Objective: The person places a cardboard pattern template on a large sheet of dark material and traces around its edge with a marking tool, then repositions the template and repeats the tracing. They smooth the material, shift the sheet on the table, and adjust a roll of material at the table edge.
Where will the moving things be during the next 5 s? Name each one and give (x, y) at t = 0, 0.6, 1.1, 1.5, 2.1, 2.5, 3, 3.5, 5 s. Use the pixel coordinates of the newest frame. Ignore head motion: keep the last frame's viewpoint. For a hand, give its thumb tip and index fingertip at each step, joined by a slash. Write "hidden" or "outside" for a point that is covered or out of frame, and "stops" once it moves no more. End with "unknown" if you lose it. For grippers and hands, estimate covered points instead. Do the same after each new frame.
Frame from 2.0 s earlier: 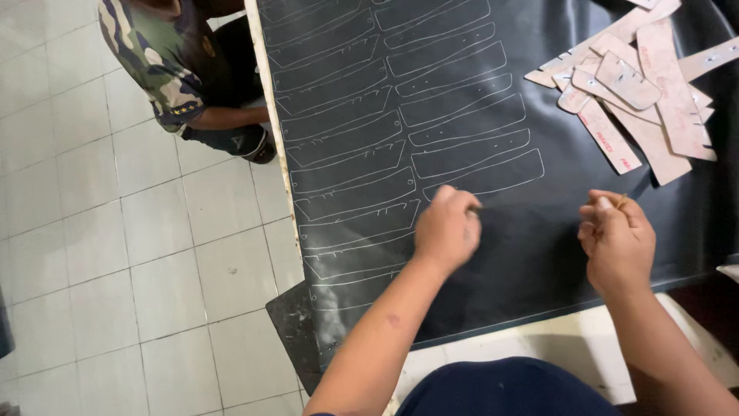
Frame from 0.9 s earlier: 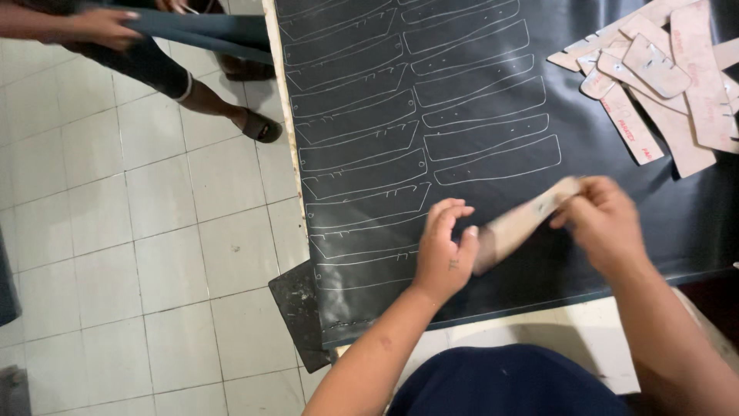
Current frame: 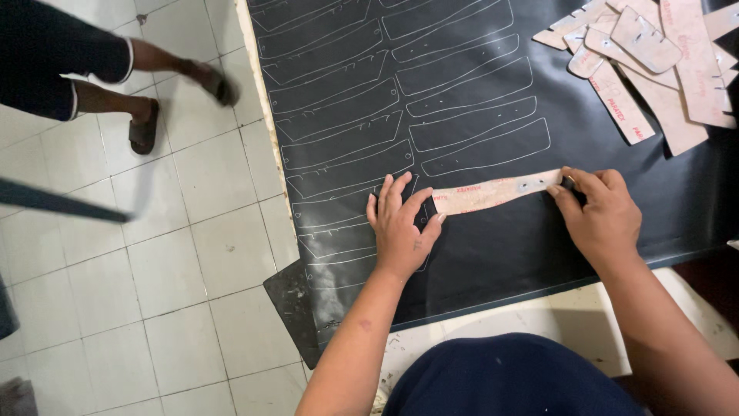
tapered cardboard pattern template: (497, 193) (504, 196) (510, 203) (506, 205) (506, 204) (503, 206) (484, 199) (483, 197) (469, 191)
left hand: (443, 219)/(431, 192) (447, 226)/(434, 198) (453, 232)/(441, 205) (449, 234)/(437, 207) stops
right hand: (552, 190)/(566, 172) (562, 193)/(575, 182) (573, 198)/(584, 190) (571, 201)/(579, 191) (571, 201)/(579, 192) (568, 200)/(577, 192) (546, 195)/(553, 186) (545, 194)/(552, 185) (528, 188)/(533, 179)

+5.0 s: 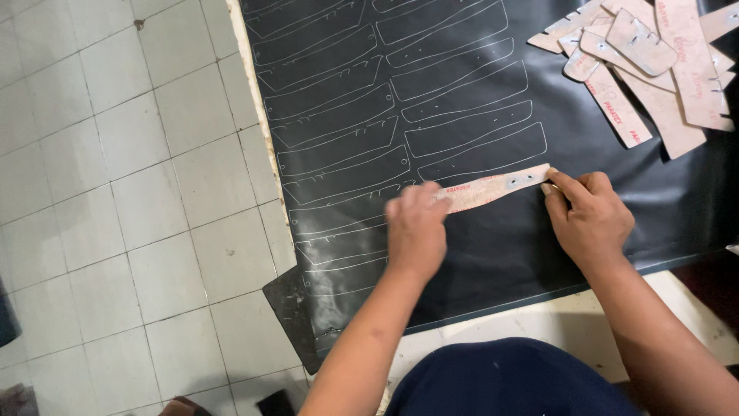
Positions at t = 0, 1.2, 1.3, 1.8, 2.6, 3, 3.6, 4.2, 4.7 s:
tapered cardboard pattern template: (485, 191) (477, 187) (477, 187) (481, 185) (479, 185) (485, 183) (518, 178) (500, 183) (478, 184)
thin gold marking pen: hidden (428, 182) (428, 183) (431, 178) (531, 158) (561, 154) (550, 175) (458, 206) (509, 193)
left hand: (438, 222)/(444, 207) (503, 247)/(496, 209) (507, 245)/(494, 205) (511, 240)/(493, 199) (518, 228)/(503, 183) (516, 217)/(512, 177) (523, 155)/(506, 178) (521, 146)/(510, 180) (502, 216)/(492, 202)
right hand: (547, 187)/(552, 178) (425, 181)/(424, 176) (428, 183)/(426, 180) (436, 180)/(431, 174) (531, 164)/(528, 162) (563, 153)/(564, 149) (546, 180)/(547, 173) (453, 213)/(447, 206) (497, 203)/(497, 195)

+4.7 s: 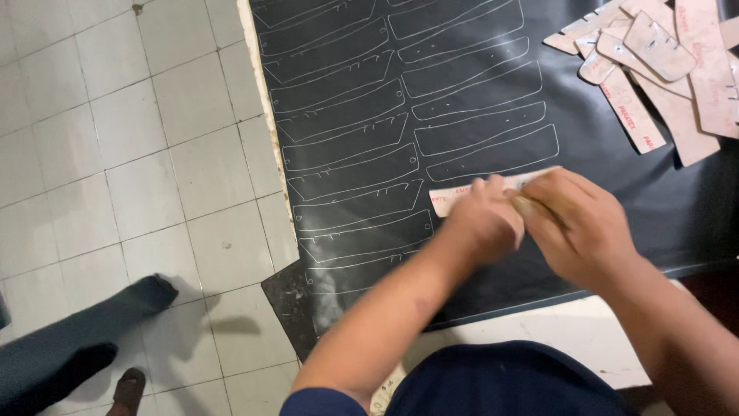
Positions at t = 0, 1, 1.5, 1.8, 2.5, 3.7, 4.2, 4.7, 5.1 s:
thin gold marking pen: (531, 202) (429, 186) (555, 178) (561, 177) (540, 185) (518, 276) (378, 296) (391, 283) (397, 278)
left hand: (517, 223)/(506, 208) (519, 255)/(503, 228) (530, 255)/(507, 206) (531, 256)/(509, 201) (530, 258)/(507, 211) (420, 351)/(416, 321) (348, 325)/(354, 303) (176, 385)/(187, 354) (156, 338)/(172, 311)
right hand: (518, 212)/(519, 204) (432, 194)/(426, 189) (560, 174)/(565, 171) (565, 172)/(573, 169) (545, 184)/(549, 180) (517, 277)/(517, 262) (369, 301)/(382, 283) (380, 284)/(394, 272) (387, 281)/(402, 272)

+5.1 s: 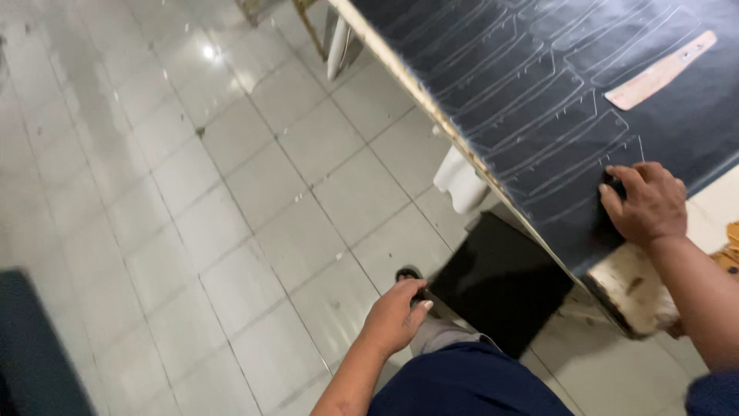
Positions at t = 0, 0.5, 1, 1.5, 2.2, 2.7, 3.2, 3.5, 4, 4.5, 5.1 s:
tapered cardboard pattern template: (661, 72) (661, 72) (661, 72) (661, 72) (685, 81) (692, 82) (705, 97) (703, 90) stops
thin gold marking pen: (612, 180) (602, 174) (616, 168) (654, 139) (689, 92) (714, 93) (709, 133) (691, 132) (689, 131) stops
left hand: (427, 304)/(423, 283) (370, 188)/(373, 174) (412, 81)/(422, 65) (456, 69)/(467, 41) (457, 70)/(470, 39) (519, 76)/(529, 51) (635, 106)/(666, 80) (653, 115)/(689, 87) stops
right hand: (603, 188)/(613, 174) (591, 171)/(607, 175) (601, 155)/(632, 157) (638, 126)/(666, 137) (657, 92)/(697, 95) (689, 88)/(706, 91) (696, 131)/(719, 119) (673, 132)/(695, 117) (666, 131)/(692, 113) stops

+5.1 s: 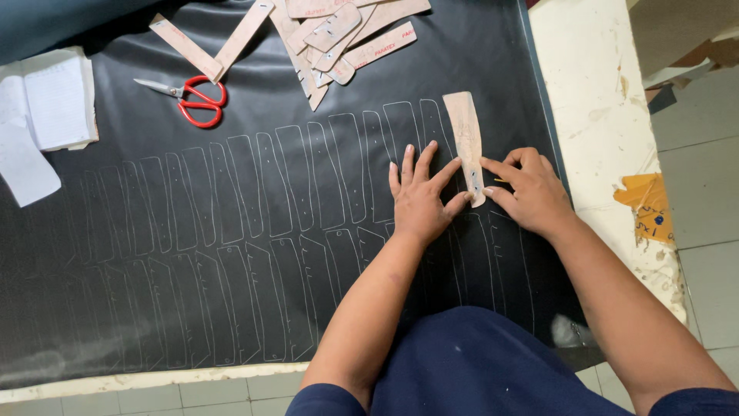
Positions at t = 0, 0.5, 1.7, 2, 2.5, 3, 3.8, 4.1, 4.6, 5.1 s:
tapered cardboard pattern template: (468, 148) (467, 147) (467, 142) (464, 143) (463, 132) (465, 137) stops
thin gold marking pen: (500, 180) (499, 180) (464, 151) (456, 133) (448, 76) (481, 76) (499, 191) (493, 197) (477, 174) (488, 163)
left hand: (469, 198)/(459, 161) (469, 197)/(459, 160) (485, 193)/(468, 163) (479, 190)/(475, 179) (476, 183)/(474, 173) (466, 183)/(471, 170) (464, 190)/(468, 169) (467, 190)/(470, 166) (451, 171)/(465, 165) (464, 183)/(468, 145)
right hand: (488, 194)/(483, 163) (488, 193)/(483, 162) (459, 153)/(461, 152) (451, 135)/(456, 131) (445, 79)/(445, 79) (477, 78)/(478, 78) (493, 193)/(493, 189) (484, 201)/(484, 198) (475, 177)/(474, 174) (491, 158)/(490, 155)

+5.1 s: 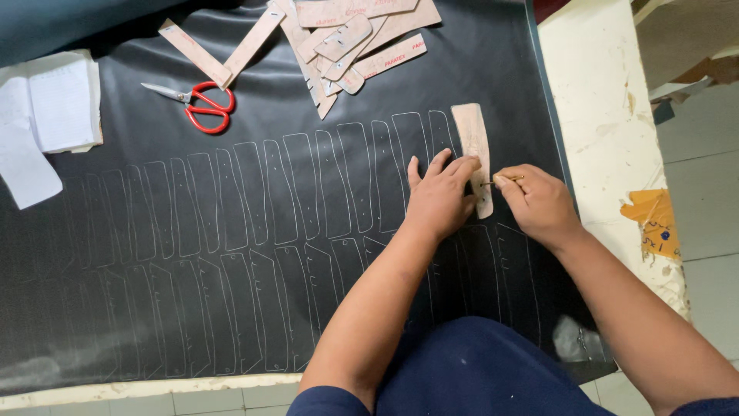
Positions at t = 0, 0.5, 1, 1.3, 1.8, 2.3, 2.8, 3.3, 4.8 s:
tapered cardboard pattern template: (477, 158) (476, 159) (474, 160) (469, 157) (513, 165) (509, 166) stops
thin gold marking pen: (497, 183) (498, 198) (510, 163) (497, 157) (535, 148) (538, 184) (542, 184) (541, 185) (512, 164)
left hand: (471, 201)/(476, 163) (472, 201)/(476, 169) (474, 202)/(469, 170) (473, 204)/(457, 157) (484, 207)/(483, 170) (500, 211)/(496, 165) (501, 214)/(497, 163) (501, 213)/(496, 163) (521, 214)/(503, 178)
right hand: (500, 178)/(499, 174) (502, 196)/(500, 194) (500, 172)/(497, 163) (484, 159)/(488, 152) (515, 159)/(528, 142) (526, 211)/(525, 169) (530, 217)/(523, 166) (529, 217)/(523, 167) (509, 163)/(509, 161)

